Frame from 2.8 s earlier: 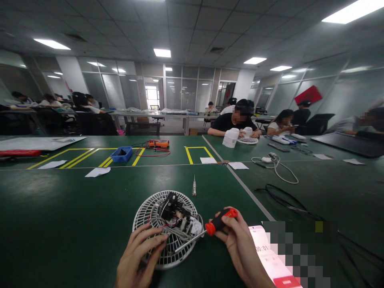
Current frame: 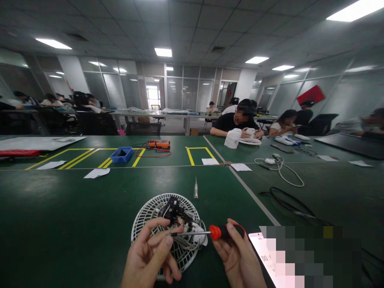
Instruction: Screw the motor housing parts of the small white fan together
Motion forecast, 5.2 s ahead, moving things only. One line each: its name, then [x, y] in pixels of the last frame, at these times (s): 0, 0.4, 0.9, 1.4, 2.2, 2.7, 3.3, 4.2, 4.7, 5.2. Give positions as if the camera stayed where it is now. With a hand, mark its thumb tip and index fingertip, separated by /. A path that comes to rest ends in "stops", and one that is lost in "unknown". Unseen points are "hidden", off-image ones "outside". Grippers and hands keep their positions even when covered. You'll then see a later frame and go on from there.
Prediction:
red and black screwdriver: [213, 233] [213, 230] [217, 231] [222, 227] [219, 228] stops
small white fan grille with motor assembly: [166, 233] [166, 233] [166, 233] [165, 236] [155, 239] [155, 239] [156, 239] [152, 242] stops
left hand: [172, 232]/[169, 226] [173, 234]/[171, 232] [178, 242]/[170, 222] [167, 230]/[158, 207] [158, 237]/[150, 216] [158, 237]/[150, 217] [161, 236]/[160, 218] [161, 230]/[167, 226] [160, 231]/[170, 223] [164, 231]/[170, 224]
right hand: [226, 223]/[230, 220] [230, 225]/[229, 221] [228, 220]/[232, 221] [232, 217]/[239, 223] [229, 218]/[237, 225] [229, 219]/[235, 224] [232, 219]/[242, 214] [233, 219]/[235, 214] [241, 218]/[235, 215] [239, 220]/[234, 215]

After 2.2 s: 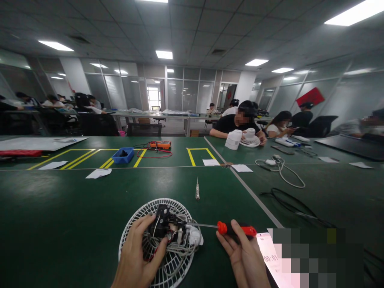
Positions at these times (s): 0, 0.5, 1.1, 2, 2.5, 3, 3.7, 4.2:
left hand: [161, 237]/[153, 216] [161, 237]/[153, 217] [164, 235]/[163, 218] [163, 230]/[169, 225] [163, 231]/[173, 223] [167, 230]/[173, 223] [168, 230]/[170, 227] [168, 230]/[169, 228]
right hand: [232, 218]/[239, 226] [231, 219]/[238, 225] [234, 219]/[244, 214] [235, 219]/[237, 214] [243, 218]/[237, 215] [241, 220]/[236, 215] [236, 219]/[234, 216] [235, 222]/[232, 217]

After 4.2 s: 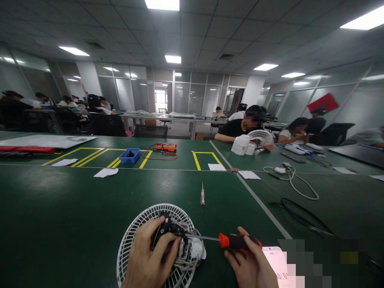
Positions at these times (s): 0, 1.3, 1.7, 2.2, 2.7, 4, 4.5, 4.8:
left hand: [172, 236]/[174, 234] [170, 237]/[174, 233] [170, 237]/[173, 234] [169, 237]/[174, 234] [167, 236]/[168, 215] [168, 237]/[162, 212] [169, 237]/[159, 210] [169, 238]/[164, 217]
right hand: [243, 233]/[239, 227] [237, 233]/[238, 227] [232, 233]/[242, 249] [236, 232]/[240, 249] [234, 230]/[241, 248] [235, 234]/[236, 229] [232, 232]/[234, 224] [233, 232]/[232, 229]

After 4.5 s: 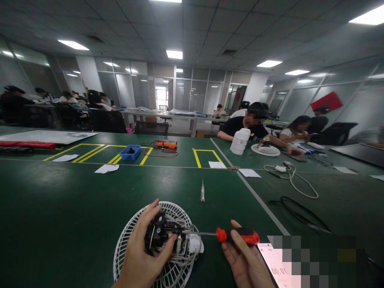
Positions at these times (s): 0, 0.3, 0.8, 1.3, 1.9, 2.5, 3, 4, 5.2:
left hand: [169, 232]/[159, 206] [170, 233]/[164, 213] [169, 232]/[165, 213] [171, 232]/[168, 213] [170, 232]/[169, 213] [171, 233]/[167, 214] [170, 233]/[165, 212] [169, 236]/[173, 232] [166, 236]/[170, 233]

